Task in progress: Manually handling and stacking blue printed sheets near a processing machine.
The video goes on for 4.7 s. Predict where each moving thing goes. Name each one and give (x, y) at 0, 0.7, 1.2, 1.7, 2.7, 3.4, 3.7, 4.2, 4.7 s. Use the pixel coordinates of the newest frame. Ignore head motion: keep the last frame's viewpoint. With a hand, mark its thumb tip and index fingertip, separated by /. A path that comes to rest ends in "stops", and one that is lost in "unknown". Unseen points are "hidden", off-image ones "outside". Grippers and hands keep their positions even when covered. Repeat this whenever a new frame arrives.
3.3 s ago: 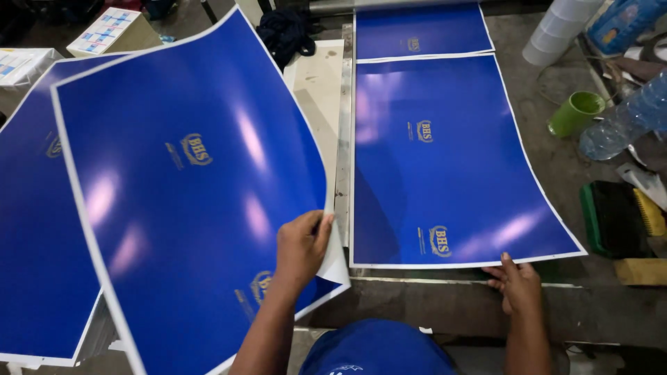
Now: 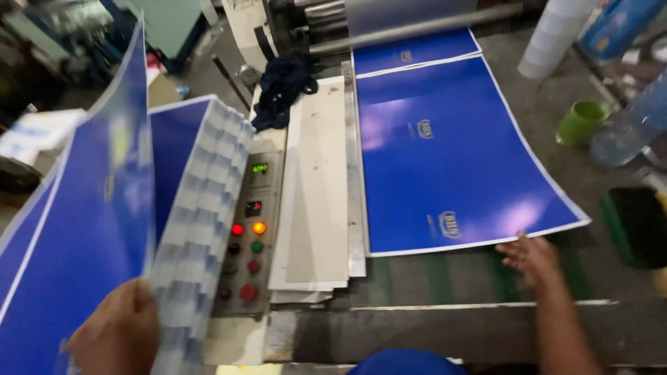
blue printed sheet: (448, 156) (398, 83) (398, 83) (398, 83) (398, 83) hidden hidden hidden hidden
blue printed sheet: hidden (348, 193) hidden hidden (446, 170) (403, 93) stops
blue printed sheet: hidden (72, 242) (72, 242) (72, 242) (216, 266) (392, 223) (424, 210) (455, 214) (470, 220)
blue printed sheet: hidden hidden hidden hidden (104, 278) (104, 278) (104, 278) (76, 239) (94, 223)
right hand: (520, 234)/(520, 232) (439, 301)/(439, 294) unknown

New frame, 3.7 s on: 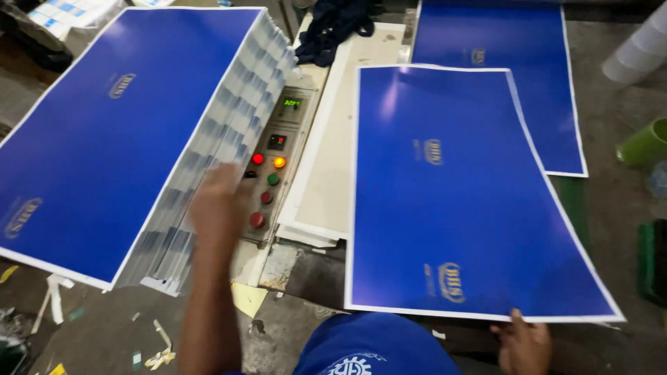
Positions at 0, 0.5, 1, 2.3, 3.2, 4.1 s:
blue printed sheet: (459, 187) (489, 201) (505, 211) (501, 45) stops
blue printed sheet: (120, 130) (111, 111) (129, 97) (410, 182) (488, 197) (513, 207)
blue printed sheet: hidden hidden hidden (148, 119) (148, 119) (223, 140)
left hand: (252, 184)/(240, 170) (126, 224)/(112, 231) (157, 178)/(148, 188) (505, 243)/(494, 235) (157, 224)/(124, 228) (309, 188)/(305, 188)
right hand: (513, 312)/(518, 301) (559, 341)/(566, 332) (556, 361)/(558, 359) (452, 305)/(457, 284) (558, 324)/(569, 315) (561, 353)/(564, 344)

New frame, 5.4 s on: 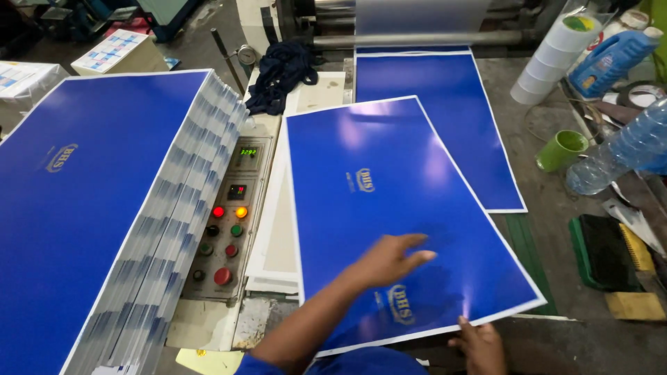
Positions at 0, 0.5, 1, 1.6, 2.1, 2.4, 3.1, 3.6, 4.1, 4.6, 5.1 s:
blue printed sheet: (391, 219) (417, 218) (433, 217) (432, 218) (436, 181) (386, 82) stops
blue printed sheet: (78, 198) (78, 198) (17, 195) (123, 212) (220, 214) (304, 197) (390, 211) (408, 214) (424, 218) (420, 211) (391, 73)
blue printed sheet: hidden hidden hidden (74, 208) (74, 208) (74, 208) (74, 208) (74, 208) (27, 171) (148, 215) (205, 218)
left hand: (430, 256)/(424, 237) (97, 268)/(74, 272) (8, 321)/(0, 332) (242, 247)/(234, 243) (324, 239)/(322, 234) (394, 236)/(387, 227) (304, 233)/(296, 218) (77, 318)/(24, 322) (38, 283)/(35, 291) (266, 238)/(264, 237) (325, 235)/(326, 231)

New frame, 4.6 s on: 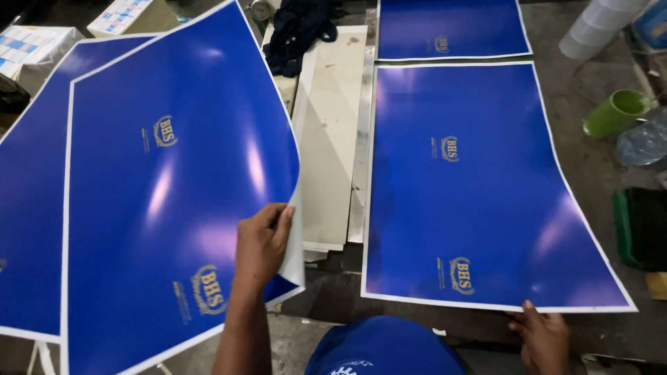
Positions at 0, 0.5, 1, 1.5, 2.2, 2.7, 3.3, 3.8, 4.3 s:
blue printed sheet: (469, 182) (448, 12) (448, 12) (448, 12) (448, 12) (448, 12) (448, 12) (448, 12) hidden
blue printed sheet: (172, 187) (231, 189) (356, 169) (423, 178) (457, 187) (472, 195) (458, 132) (431, 9) (431, 9)
blue printed sheet: (31, 198) (31, 198) (31, 198) (31, 198) (47, 143) (161, 173) (221, 182) (327, 177) (405, 173)
left hand: (290, 208)/(288, 207) (351, 205)/(351, 201) (473, 218)/(465, 209) (217, 212)/(216, 208) (26, 272)/(24, 290) (265, 207)/(261, 206) (333, 202)/(333, 198) (427, 204)/(426, 194) (370, 210)/(364, 193)
right hand: (527, 301)/(530, 293) (508, 249)/(511, 242) (448, 278)/(449, 270) (498, 278)/(497, 273) (540, 303)/(543, 294) (551, 323)/(553, 317) (514, 234)/(513, 230) (441, 277)/(444, 253) (477, 274)/(476, 271)

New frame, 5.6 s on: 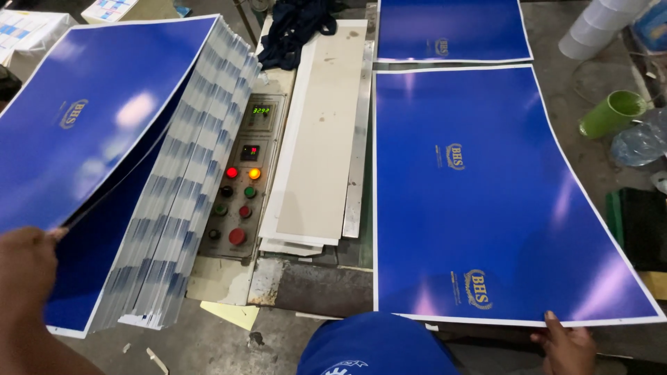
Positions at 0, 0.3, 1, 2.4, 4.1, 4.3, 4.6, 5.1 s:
blue printed sheet: (479, 193) (475, 180) (460, 103) (460, 103) hidden hidden hidden hidden
blue printed sheet: (89, 130) (90, 135) (73, 149) (346, 186) (473, 82) (480, 51) stops
blue printed sheet: hidden hidden hidden (56, 179) (70, 162) (90, 161) (136, 158) (332, 155)
left hand: (61, 235)/(52, 259) (53, 234)/(39, 254) (119, 255)/(101, 257) (326, 227)/(318, 209) (83, 282)/(79, 284) unknown
right hand: (549, 313)/(554, 305) (533, 297)/(539, 288) (496, 214)/(500, 205) (435, 271)/(429, 273) (511, 175)/(510, 171) (491, 203)/(497, 195) (397, 235)/(394, 219) (423, 255)/(418, 256)

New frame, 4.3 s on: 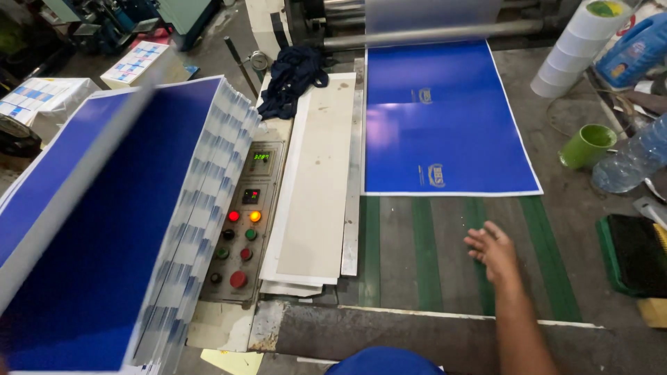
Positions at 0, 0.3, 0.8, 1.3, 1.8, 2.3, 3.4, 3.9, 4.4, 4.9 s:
blue printed sheet: (104, 212) (154, 207) (328, 196) (458, 212) (457, 195) (426, 89) stops
blue printed sheet: hidden hidden (106, 213) (117, 207) (140, 224) (227, 224) (432, 219) (470, 233) (465, 227) (458, 181)
blue printed sheet: hidden hidden hidden hidden hidden (51, 223) (51, 223) (78, 206) (75, 198) (71, 189)
right hand: (482, 232)/(487, 224) (396, 267)/(391, 252) (423, 286)/(418, 288) (555, 324)/(552, 321) (536, 295)/(536, 291) (451, 285)/(449, 270) (535, 317)/(544, 303) (568, 355)/(573, 348) (538, 338)/(546, 333) (521, 287)/(526, 282)

